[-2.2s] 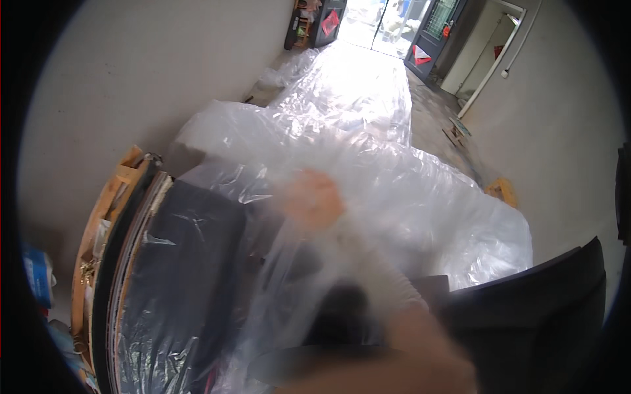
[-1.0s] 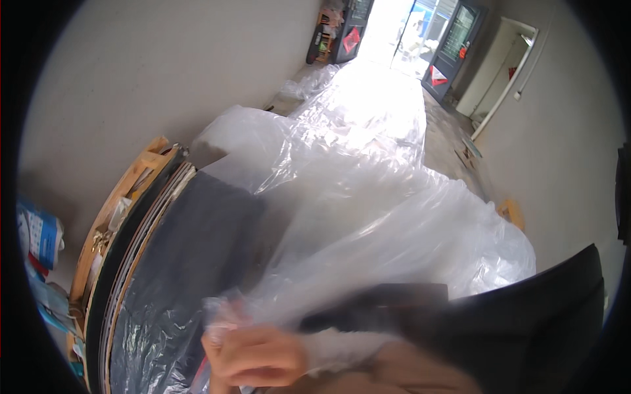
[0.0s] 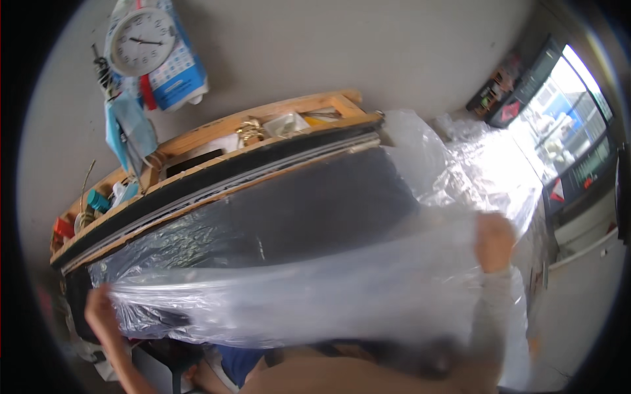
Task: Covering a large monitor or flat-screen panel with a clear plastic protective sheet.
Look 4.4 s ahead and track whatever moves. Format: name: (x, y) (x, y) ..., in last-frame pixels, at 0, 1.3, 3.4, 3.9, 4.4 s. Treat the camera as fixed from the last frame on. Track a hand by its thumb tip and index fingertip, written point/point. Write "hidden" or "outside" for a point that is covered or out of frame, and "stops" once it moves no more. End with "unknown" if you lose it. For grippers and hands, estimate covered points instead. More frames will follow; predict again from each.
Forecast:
large clear plastic sheet: (365, 286) (311, 263) (367, 275) (365, 282) (348, 285)
right hand: (483, 224)/(480, 216) (379, 203)/(384, 179) (346, 252)/(353, 226) (356, 208)/(363, 189) (359, 190)/(361, 183)

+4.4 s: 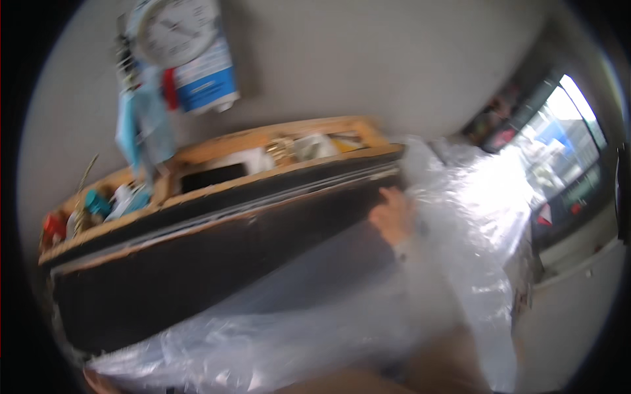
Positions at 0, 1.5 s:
large clear plastic sheet: (365, 300) (339, 284)
right hand: (381, 212)/(382, 204) (386, 183)/(391, 170)

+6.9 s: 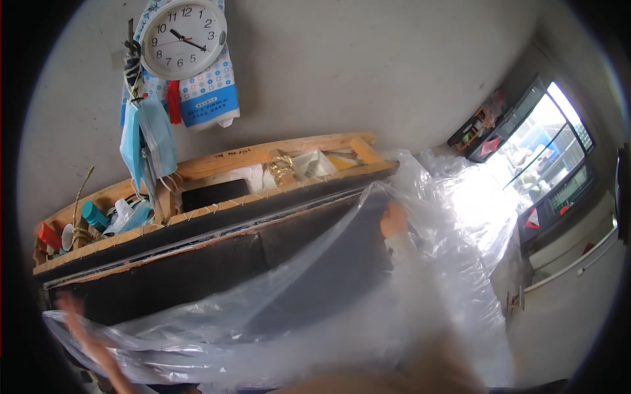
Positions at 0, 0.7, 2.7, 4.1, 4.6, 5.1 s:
large clear plastic sheet: (365, 295) (416, 298) (412, 275) (378, 307) (374, 309) (253, 332)
left hand: (127, 337)/(106, 317) (315, 306)/(313, 294) unknown
right hand: (382, 211)/(385, 202) (323, 330)/(318, 306) (398, 238)/(399, 242) (366, 251)/(374, 232) (351, 246)/(358, 227) (399, 175)/(399, 173)

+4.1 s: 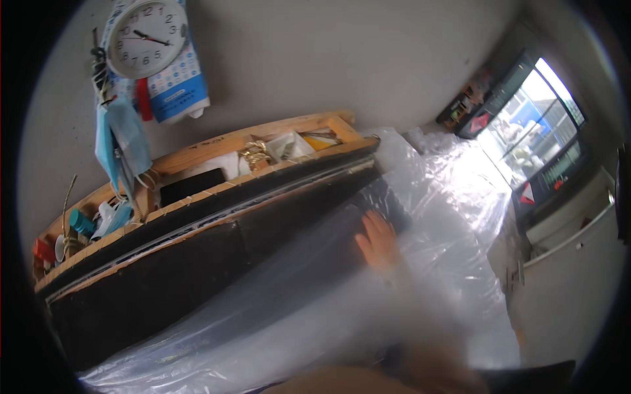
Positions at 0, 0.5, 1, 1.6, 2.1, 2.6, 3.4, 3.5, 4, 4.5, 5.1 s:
large clear plastic sheet: (370, 295) (366, 298) (235, 328) (202, 293) (304, 274) (336, 304) (335, 288) (308, 300) (286, 311) (316, 295) (410, 309)
right hand: (353, 236)/(360, 215) (336, 231)/(342, 211) (384, 154)/(383, 151) (376, 151)/(372, 155) (361, 188)/(363, 172) (293, 304)/(290, 303) (339, 261)/(338, 241) (361, 214)/(366, 201) (291, 357)/(276, 351) (328, 376)/(320, 369) (519, 269)/(520, 256)

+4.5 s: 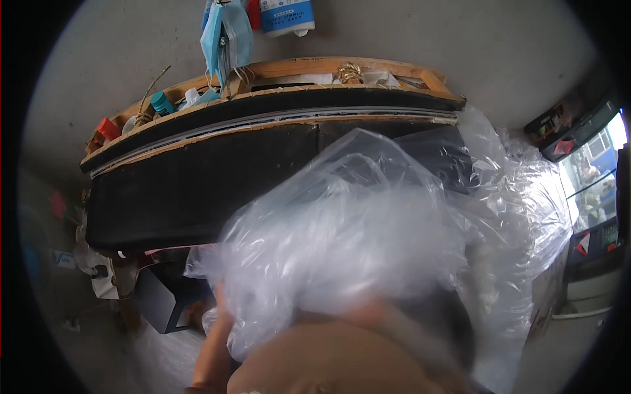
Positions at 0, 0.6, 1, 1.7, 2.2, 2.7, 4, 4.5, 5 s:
large clear plastic sheet: (365, 231) (452, 242) (396, 228) (285, 224) (274, 229) (399, 229) (390, 240) (375, 221) (380, 235)
left hand: (226, 275)/(234, 273) (213, 171)/(219, 188) (139, 191)/(142, 201) (123, 201)/(127, 211) (126, 205)/(129, 209) (127, 204)/(129, 208) unknown
right hand: (338, 314)/(335, 304) (560, 276)/(565, 262) (486, 228)/(490, 215) (422, 245)/(425, 236) (179, 248)/(178, 245) (539, 272)/(540, 266) (451, 278)/(458, 270) (413, 156)/(424, 142) (394, 140)/(397, 138)

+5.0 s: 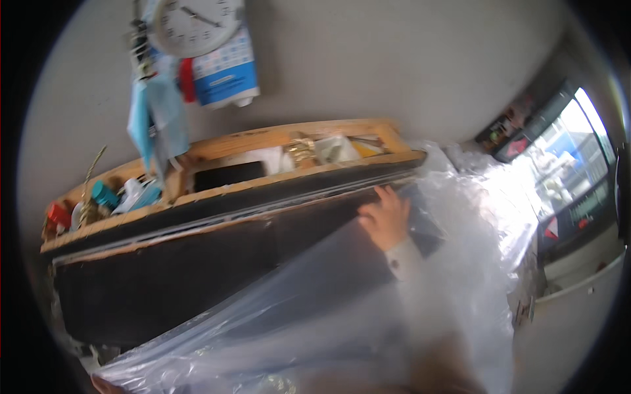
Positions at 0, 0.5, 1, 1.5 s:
large clear plastic sheet: (365, 310) (252, 287) (278, 283) (366, 294)
right hand: (372, 212)/(375, 208) (407, 171)/(408, 172) (421, 161)/(420, 165) (399, 197)/(404, 181)

